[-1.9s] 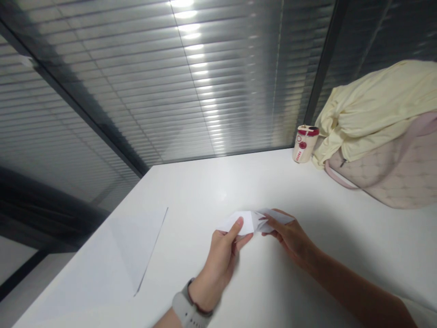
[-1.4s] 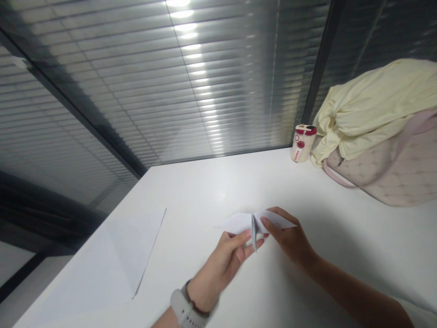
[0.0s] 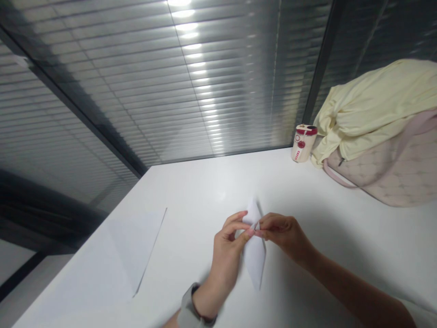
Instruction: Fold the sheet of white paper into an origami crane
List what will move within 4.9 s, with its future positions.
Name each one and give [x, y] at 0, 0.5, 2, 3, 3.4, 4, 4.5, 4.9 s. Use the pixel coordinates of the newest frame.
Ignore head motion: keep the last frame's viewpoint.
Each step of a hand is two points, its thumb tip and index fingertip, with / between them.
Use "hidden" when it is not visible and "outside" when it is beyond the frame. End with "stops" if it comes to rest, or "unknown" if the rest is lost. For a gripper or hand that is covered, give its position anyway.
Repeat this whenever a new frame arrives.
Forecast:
white folded paper crane: [255, 241] [251, 237] [256, 228] [261, 223] [258, 225] [261, 232] stops
left hand: [254, 229]/[253, 232] [244, 221]/[244, 221] [258, 234]/[251, 221] [255, 230]/[253, 217] [251, 227]/[251, 225] [257, 239]/[257, 235] [261, 242]/[261, 241] [262, 243]/[260, 243]
right hand: [256, 232]/[263, 239] [259, 227]/[254, 218] [260, 229]/[256, 227] [264, 219]/[266, 217] [260, 225]/[259, 215] [262, 240]/[261, 204] [266, 240]/[256, 206] [267, 243]/[257, 215]

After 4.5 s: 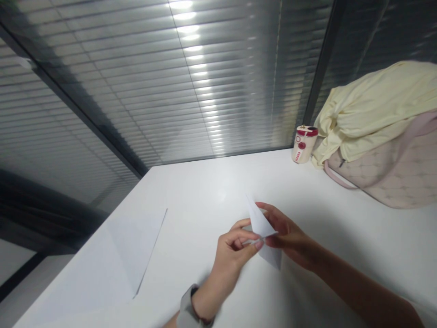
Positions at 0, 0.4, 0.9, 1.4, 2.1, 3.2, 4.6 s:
white folded paper crane: [263, 233] [264, 234] [265, 238] [261, 238] [261, 238] [264, 254] [253, 236]
left hand: [262, 243]/[262, 242] [263, 244]/[261, 245] [265, 248]/[261, 246] [264, 252]/[254, 221] [265, 248]/[254, 221] [265, 243]/[262, 232] [251, 232]/[260, 235]
right hand: [267, 241]/[257, 207] [268, 244]/[258, 216] [264, 252]/[260, 221] [264, 253]/[260, 222] [266, 258]/[261, 221] [278, 235]/[277, 222] [265, 226]/[270, 220]

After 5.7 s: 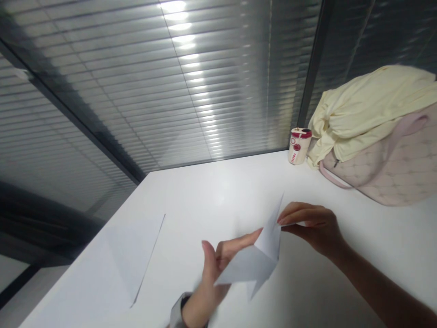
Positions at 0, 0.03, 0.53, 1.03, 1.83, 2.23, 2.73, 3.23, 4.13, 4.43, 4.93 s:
white folded paper crane: [260, 256] [261, 259] [256, 280] [251, 283] [252, 282] [254, 281] [252, 282] [251, 279] [251, 286] stops
left hand: [210, 232]/[265, 239] [210, 232]/[265, 239] [267, 260]/[253, 251] [263, 256]/[262, 240] [268, 261]/[262, 247] [271, 259]/[264, 247] [266, 254]/[263, 240] [261, 242]/[260, 243] [271, 257]/[266, 257] [267, 255]/[266, 259] [265, 253]/[261, 253]
right hand: [283, 231]/[282, 227] [283, 232]/[282, 228] [268, 253]/[264, 251] [275, 242]/[271, 241] [275, 245]/[273, 243] [271, 244]/[273, 244] [268, 240]/[268, 241] [263, 240]/[263, 238] [273, 251]/[264, 250] [273, 253]/[268, 254] [274, 253]/[266, 249]

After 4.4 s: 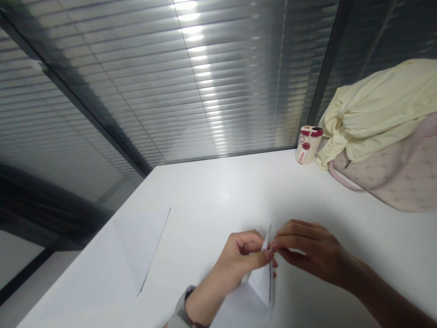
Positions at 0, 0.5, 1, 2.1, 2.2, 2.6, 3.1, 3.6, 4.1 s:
white folded paper crane: [257, 287] [256, 284] [255, 278] [256, 274] [258, 274] [260, 273] [260, 273] [254, 270] [259, 268]
left hand: [274, 254]/[272, 258] [271, 252]/[267, 252] [270, 249]/[266, 250] [263, 237]/[263, 241] [262, 236]/[263, 241] [263, 230]/[263, 240] [260, 229]/[260, 240] [253, 226]/[252, 238] [262, 233]/[263, 236]
right hand: [279, 253]/[275, 253] [280, 253]/[272, 248] [278, 253]/[266, 246] [261, 239]/[265, 239] [262, 238]/[266, 236] [265, 233]/[267, 234] [261, 238]/[267, 239] [262, 232]/[264, 243] [263, 234]/[269, 242]

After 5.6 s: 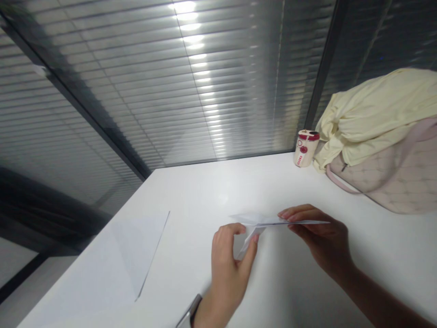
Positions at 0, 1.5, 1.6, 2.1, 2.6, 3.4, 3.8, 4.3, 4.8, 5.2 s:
white folded paper crane: [261, 226] [263, 252] [265, 262] [265, 272] [265, 276] [262, 263] [264, 266] [268, 259] [270, 260] [264, 271]
left hand: [252, 238]/[248, 236] [265, 248]/[266, 245] [267, 256]/[266, 252] [263, 268]/[269, 262] [268, 271]/[267, 265] [269, 266]/[263, 250] [267, 263]/[262, 254] [267, 255]/[266, 254] [271, 260]/[261, 257] [273, 259]/[264, 262]
right hand: [289, 226]/[290, 223] [273, 267]/[258, 250] [274, 276]/[257, 256] [271, 289]/[268, 278] [270, 284]/[261, 281] [268, 262]/[266, 259] [268, 268]/[272, 262] [269, 251]/[273, 253] [271, 254]/[272, 259] [268, 263]/[270, 265]

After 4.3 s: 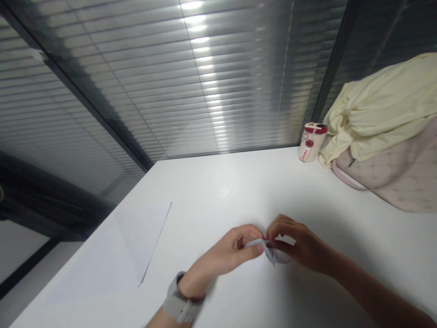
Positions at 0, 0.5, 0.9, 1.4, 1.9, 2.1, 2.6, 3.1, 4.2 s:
white folded paper crane: [268, 251] [270, 253] [265, 263] [268, 253] [266, 246] [263, 244] [259, 232] stops
left hand: [268, 249]/[266, 247] [271, 253]/[261, 249] [274, 252]/[264, 255] [268, 251]/[267, 258] [272, 247]/[267, 245] [269, 240]/[266, 246] [258, 229]/[257, 233] [256, 223]/[260, 222] [257, 230]/[260, 221]
right hand: [270, 244]/[273, 247] [271, 248]/[273, 252] [269, 256]/[270, 258] [270, 239]/[274, 248] [268, 235]/[276, 242] [268, 234]/[276, 241] [273, 213]/[278, 199] [275, 212]/[269, 214] [278, 216]/[269, 209]

